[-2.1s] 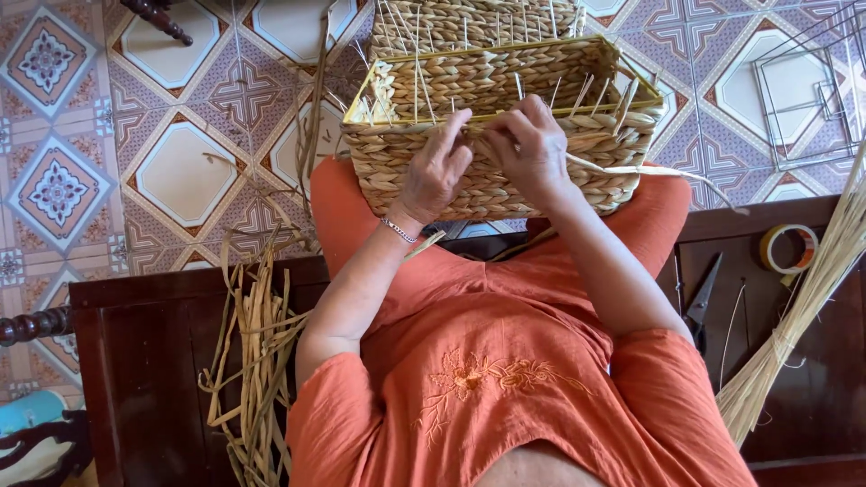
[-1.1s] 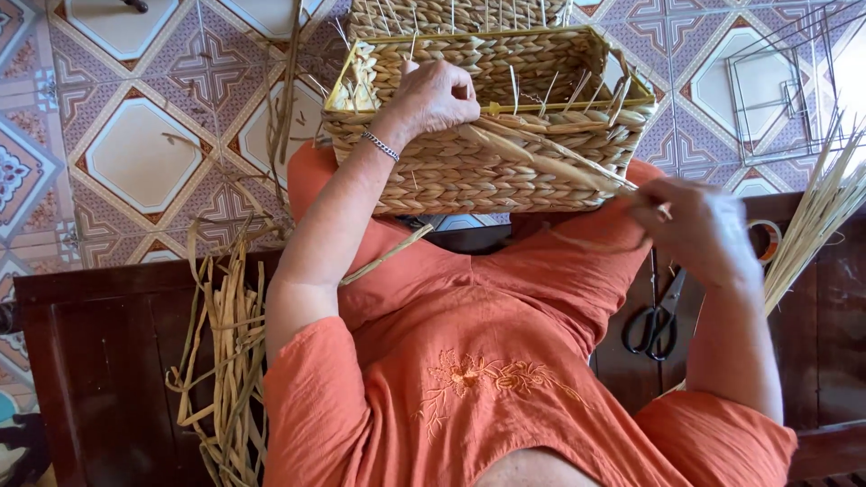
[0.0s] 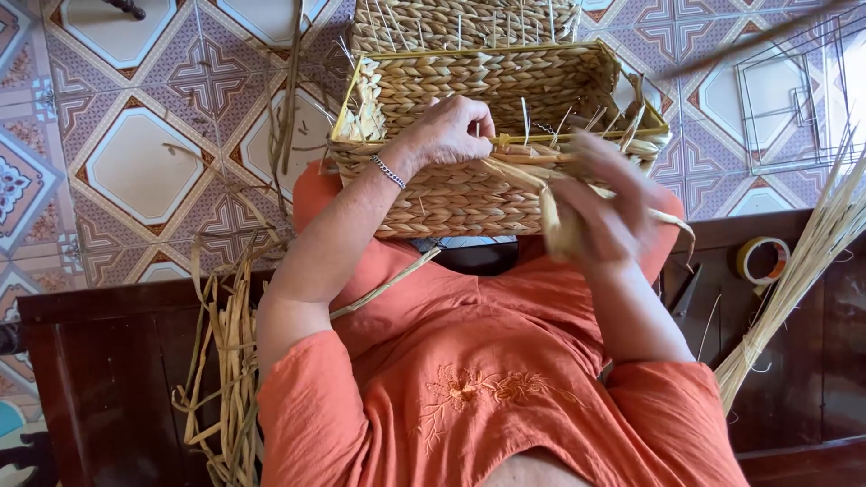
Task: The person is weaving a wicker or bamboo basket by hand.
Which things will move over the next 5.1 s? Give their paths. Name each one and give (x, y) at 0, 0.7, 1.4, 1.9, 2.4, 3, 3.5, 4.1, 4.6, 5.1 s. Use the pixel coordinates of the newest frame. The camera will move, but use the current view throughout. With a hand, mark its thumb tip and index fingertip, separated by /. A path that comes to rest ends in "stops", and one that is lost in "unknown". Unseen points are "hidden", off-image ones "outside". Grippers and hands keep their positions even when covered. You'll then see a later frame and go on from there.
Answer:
dried water hyacinth weaving strands: (555, 189) (482, 143) (501, 146) (473, 142) (451, 144) (497, 126) (500, 118) (506, 117) (562, 144) (558, 148)
left hand: (485, 151)/(484, 143) (466, 113)/(479, 117) (477, 153)/(487, 151) (410, 72)/(399, 74) (365, 28)/(362, 21) (483, 141)/(474, 141) (505, 116)/(498, 100) (494, 135)/(471, 137) (533, 152)/(541, 148) (516, 167)/(517, 150)
right hand: (543, 187)/(557, 170) (500, 188)/(488, 165) (498, 180)/(490, 162) (482, 193)/(492, 158) (476, 195)/(476, 165) (477, 175)/(491, 161) (476, 181)/(467, 167) (498, 196)/(491, 179) (530, 233)/(531, 220) (561, 182)/(565, 169)

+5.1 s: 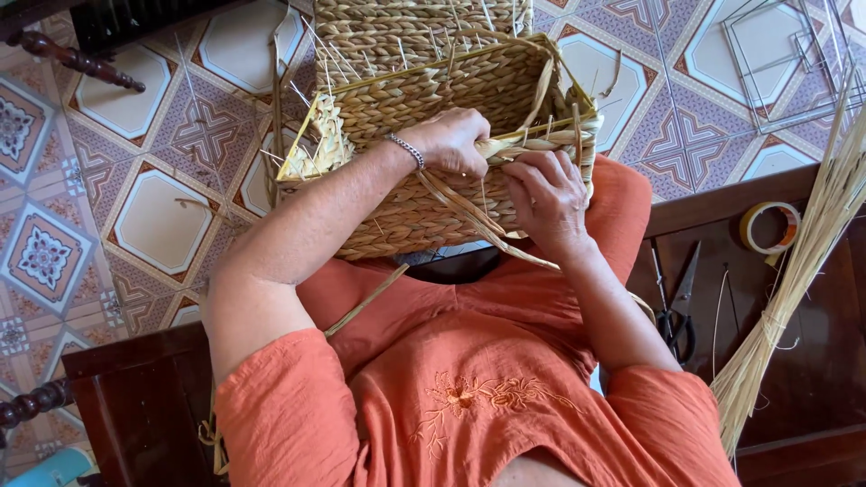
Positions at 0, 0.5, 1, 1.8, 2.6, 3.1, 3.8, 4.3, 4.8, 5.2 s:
rectangular woven basket with yellow wire rim: (444, 146) (429, 146) (416, 147) (427, 144) stops
dried water hyacinth weaving strands: (507, 146) (478, 146) (440, 155) (497, 191) (511, 158) (504, 160) (518, 146) (559, 154) (541, 144) (520, 140)
left hand: (475, 171)/(475, 154) (460, 138)/(468, 134) (401, 158)/(402, 136) (431, 138)/(432, 135) (433, 137)/(444, 124) (458, 178)/(461, 145) (445, 125)/(438, 127) (444, 121)/(455, 109) (453, 154)/(475, 122) (470, 150)/(467, 133)
right hand: (511, 179)/(510, 167) (488, 149)/(486, 127) (447, 118)/(444, 109) (564, 249)/(590, 243) (467, 203)/(477, 181) (479, 154)/(477, 155) (478, 148)/(511, 147) (656, 146)/(693, 144) (513, 155)/(523, 147) (514, 124)/(527, 123)

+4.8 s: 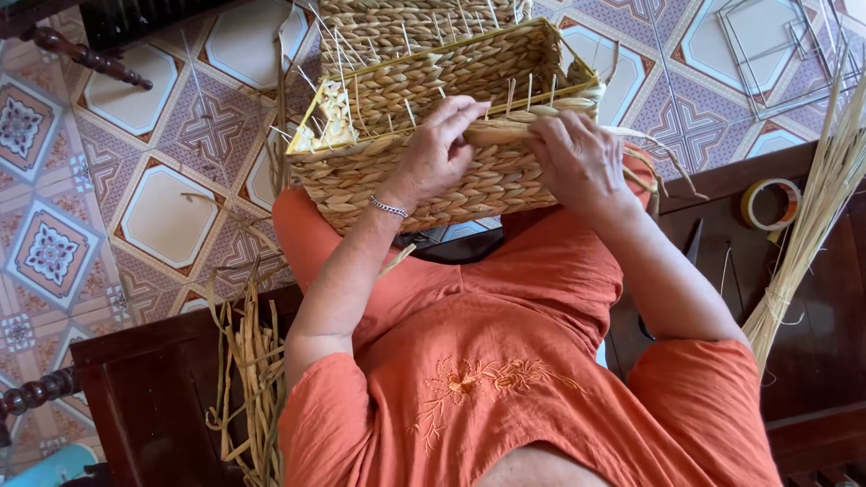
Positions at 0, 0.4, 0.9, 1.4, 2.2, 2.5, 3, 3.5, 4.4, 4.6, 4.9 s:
rectangular woven basket with yellow wire rim: (447, 127) (442, 131) (446, 129) (437, 129) (440, 130) (435, 132) (436, 132) (433, 136) stops
dried water hyacinth weaving strands: (555, 129) (533, 126) (553, 147) (562, 140) (569, 146) (557, 156) (549, 167) (558, 157) (566, 161) (552, 161) (559, 164)
left hand: (466, 142)/(488, 109) (483, 138)/(480, 121) (486, 125)/(473, 127) (483, 110)/(490, 95) (500, 154)/(504, 123) (503, 136)/(499, 118) (495, 113)/(488, 114) (495, 111)/(507, 97) (504, 140)/(499, 137) (506, 122)/(500, 125) (515, 107)/(514, 79)
right hand: (526, 141)/(537, 133) (526, 110)/(540, 109) (508, 134)/(531, 131) (528, 155)/(530, 133) (513, 138)/(511, 121) (522, 117)/(537, 109) (529, 135)/(549, 139) (545, 169)/(561, 158) (521, 119)/(555, 108) (528, 128)/(553, 126) (551, 132)/(563, 127)

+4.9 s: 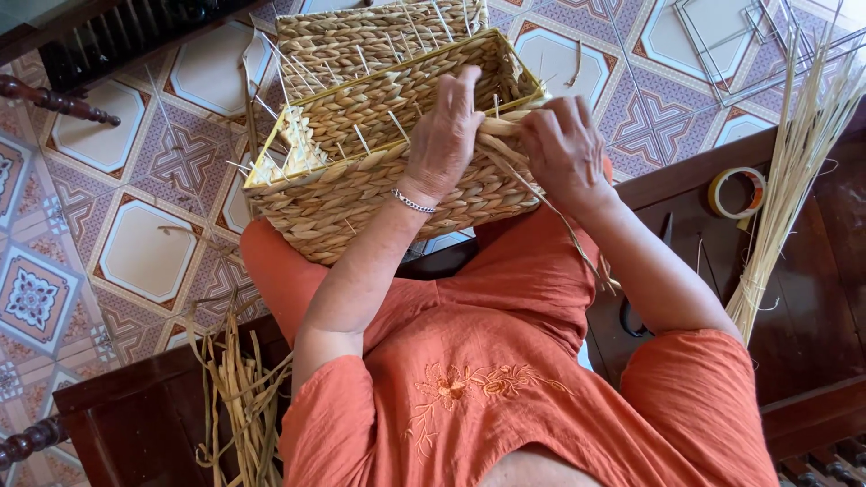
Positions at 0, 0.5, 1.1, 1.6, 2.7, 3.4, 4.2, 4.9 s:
rectangular woven basket with yellow wire rim: (398, 146) (398, 145) (407, 147) (400, 147) (402, 151) (406, 148) (398, 150) (381, 158)
dried water hyacinth weaving strands: (530, 162) (528, 127) (549, 125) (549, 157) (554, 131) (555, 130) (555, 151) (558, 147)
left hand: (481, 110)/(475, 84) (481, 133)/(497, 107) (495, 143)/(489, 144) (505, 107)/(494, 105) (539, 141)/(517, 123) (517, 130)/(514, 114) (509, 113)/(500, 93) (504, 116)/(498, 116)
right hand: (518, 131)/(530, 125) (523, 135)/(526, 116) (510, 118)/(542, 106) (542, 135)/(554, 142) (563, 93)/(566, 96) (562, 97)/(565, 101) (540, 127)/(567, 128) (636, 180)/(639, 181)

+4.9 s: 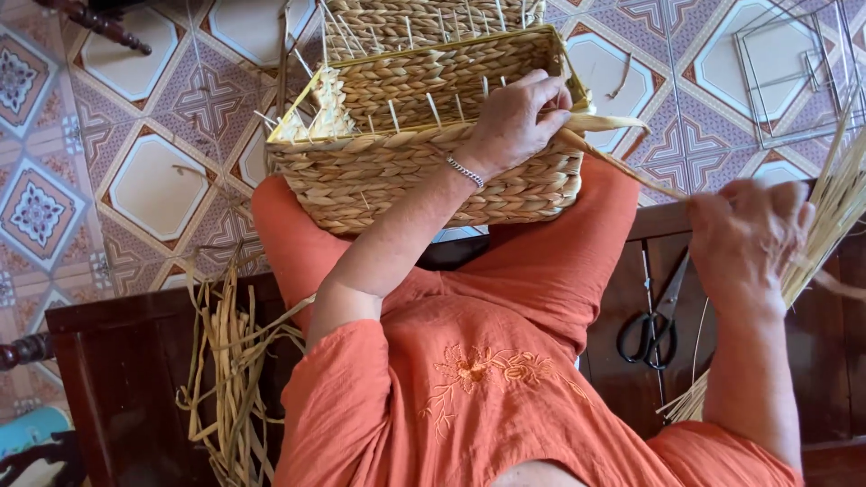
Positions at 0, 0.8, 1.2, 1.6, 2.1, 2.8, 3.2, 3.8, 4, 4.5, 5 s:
rectangular woven basket with yellow wire rim: (430, 133) (460, 120) (461, 123) (459, 122) (474, 121) (469, 131) (463, 127) (471, 126) (476, 128) (479, 123) (472, 129)
dried water hyacinth weaving strands: (616, 156) (591, 126) (599, 123) (588, 152) (617, 150) (591, 156) (583, 153) (609, 137) (606, 136) (614, 129) (611, 125)
left hand: (566, 113)/(561, 111) (564, 154)/(574, 140) (545, 35)/(558, 37) (568, 143)/(583, 134) (575, 136)/(578, 135) (586, 135)/(576, 133) (583, 136)/(584, 135) (615, 207)/(630, 134) (581, 185)/(611, 137) (581, 169)/(608, 117) (581, 149)/(594, 120)
right hand: (690, 205)/(692, 206) (583, 160)/(586, 138) (576, 168)/(584, 143) (574, 185)/(589, 150) (610, 172)/(637, 150) (621, 154)/(625, 134) (607, 145)/(607, 125) (625, 114)/(616, 122) (636, 107)/(627, 114) (670, 75)/(667, 77) (695, 68)/(698, 65)

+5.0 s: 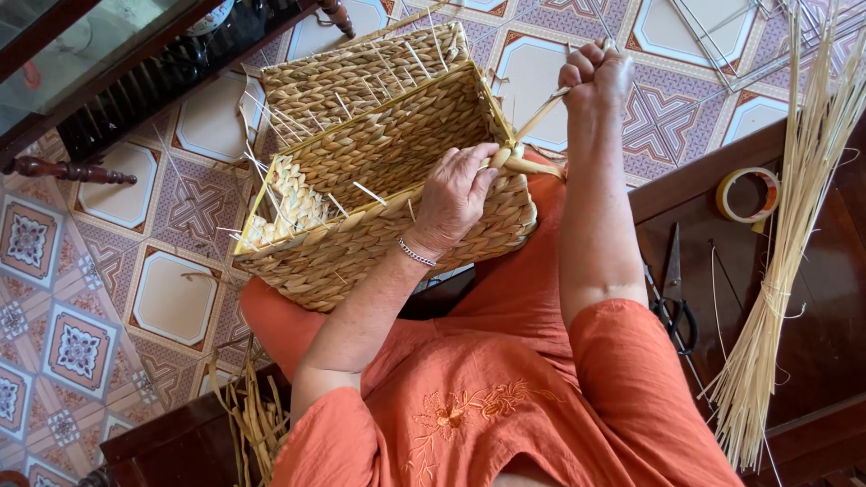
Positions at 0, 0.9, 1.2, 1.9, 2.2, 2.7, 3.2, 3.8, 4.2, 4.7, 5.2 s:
rectangular woven basket with yellow wire rim: (386, 185) (368, 187) (371, 188) (364, 179) (368, 198) (401, 214) (359, 239) (333, 261) (340, 252) (358, 235) (387, 223)
dried water hyacinth weaving strands: (530, 129) (519, 149) (518, 135) (537, 146) (513, 115) (381, 222) (350, 297) (320, 308) (330, 301) (346, 275) (359, 264)
left hand: (495, 170)/(494, 143) (462, 160)/(465, 152) (462, 157)/(467, 154) (502, 120)/(480, 126) (453, 107)/(439, 133) (248, 212)/(261, 219) (262, 263)/(264, 251) (309, 280)/(290, 257) (287, 275)/(264, 277) (311, 227)/(289, 228) (336, 240)/(335, 234)
right hand: (602, 43)/(604, 41) (522, 165)/(537, 130) (515, 133)/(524, 126) (520, 117)/(526, 135) (547, 108)/(536, 125) (533, 181)/(543, 196) (488, 226)/(497, 225) (271, 265)/(258, 264) (306, 243)/(322, 231) (338, 269)/(342, 258) (345, 288)/(333, 279)

